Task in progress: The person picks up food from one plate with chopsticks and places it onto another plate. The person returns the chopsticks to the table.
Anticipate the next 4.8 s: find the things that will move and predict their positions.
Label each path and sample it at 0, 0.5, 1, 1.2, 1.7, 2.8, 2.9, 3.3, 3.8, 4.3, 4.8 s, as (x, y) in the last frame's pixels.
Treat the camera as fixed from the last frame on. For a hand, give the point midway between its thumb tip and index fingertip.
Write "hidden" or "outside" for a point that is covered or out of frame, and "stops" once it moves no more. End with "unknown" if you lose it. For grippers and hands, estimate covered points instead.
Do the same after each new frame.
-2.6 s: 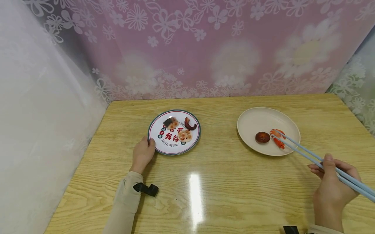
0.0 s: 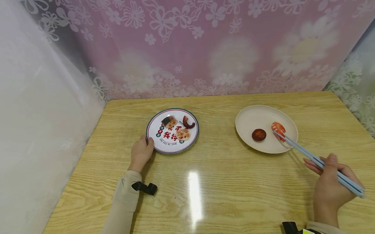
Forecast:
pair of light blue chopsticks: (318, 162) (325, 163) (323, 162) (322, 161) (318, 159) (308, 149) (307, 148) (304, 146) (294, 144) (282, 141) (272, 139)
orange shrimp: (279, 131) (279, 129) (276, 127) (274, 127) (269, 125) (260, 118) (260, 118) (256, 117) (248, 117) (238, 116) (228, 116)
right hand: (329, 155) (342, 159) (339, 159) (337, 158) (333, 154) (324, 145) (323, 144) (319, 143) (309, 140) (297, 137) (286, 134)

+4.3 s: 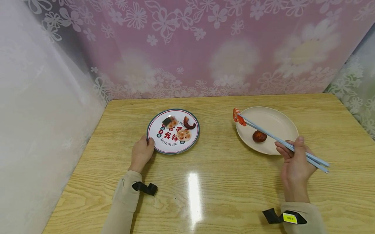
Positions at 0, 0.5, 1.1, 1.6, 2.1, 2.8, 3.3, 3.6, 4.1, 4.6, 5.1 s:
pair of light blue chopsticks: (283, 142) (273, 140) (260, 138) (250, 137) (241, 137) (228, 137) (218, 138) (212, 139) (198, 141) (191, 142) (183, 145)
orange shrimp: (238, 117) (229, 117) (219, 118) (210, 120) (203, 121) (190, 123) (181, 127) (176, 132) (166, 133) (161, 134) (155, 134)
right hand: (298, 138) (287, 135) (273, 134) (264, 133) (255, 133) (242, 133) (232, 133) (225, 133) (210, 136) (204, 138) (194, 140)

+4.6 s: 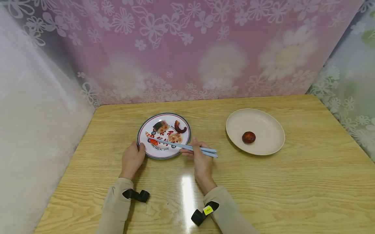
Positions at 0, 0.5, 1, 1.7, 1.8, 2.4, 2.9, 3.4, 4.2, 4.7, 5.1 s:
pair of light blue chopsticks: (182, 146) (175, 149) (174, 149) (188, 151) (191, 151) (224, 154) (243, 151) (254, 150) (289, 154) (287, 155) (285, 157)
right hand: (195, 141) (185, 144) (186, 145) (197, 146) (200, 146) (235, 150) (256, 148) (267, 147) (304, 150) (300, 151) (297, 153)

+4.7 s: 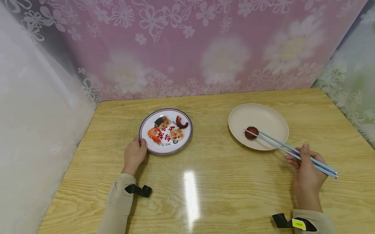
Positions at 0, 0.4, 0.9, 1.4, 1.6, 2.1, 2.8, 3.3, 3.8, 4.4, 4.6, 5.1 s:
pair of light blue chopsticks: (291, 151) (289, 152) (287, 153) (288, 153) (288, 153) (288, 152) (286, 152) (285, 152) (283, 151) (278, 151) (276, 150) (272, 150)
round brown mushroom: (251, 133) (251, 133) (248, 136) (250, 134) (250, 133) (249, 133) (248, 132) (246, 132) (245, 131) (240, 131) (239, 131) (235, 131)
right hand: (304, 146) (301, 148) (301, 147) (304, 148) (303, 148) (303, 148) (301, 147) (300, 147) (298, 147) (293, 146) (291, 146) (287, 146)

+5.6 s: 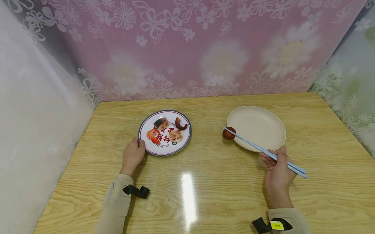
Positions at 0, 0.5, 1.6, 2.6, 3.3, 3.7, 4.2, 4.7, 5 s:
pair of light blue chopsticks: (265, 151) (258, 150) (228, 149) (202, 150) (197, 152) (197, 152) (197, 150) (207, 145) (213, 144)
round brown mushroom: (229, 133) (223, 133) (195, 137) (171, 143) (166, 145) (167, 143) stops
right hand: (280, 147) (273, 146) (242, 143) (215, 143) (208, 145) (207, 146) (207, 146) (213, 143) (219, 142)

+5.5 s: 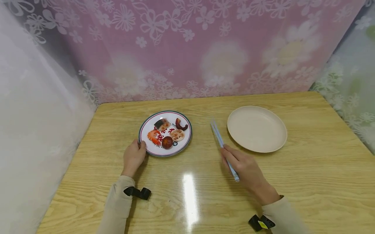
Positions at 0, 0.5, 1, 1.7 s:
right hand: (226, 152) (223, 158) (223, 160) (221, 162)

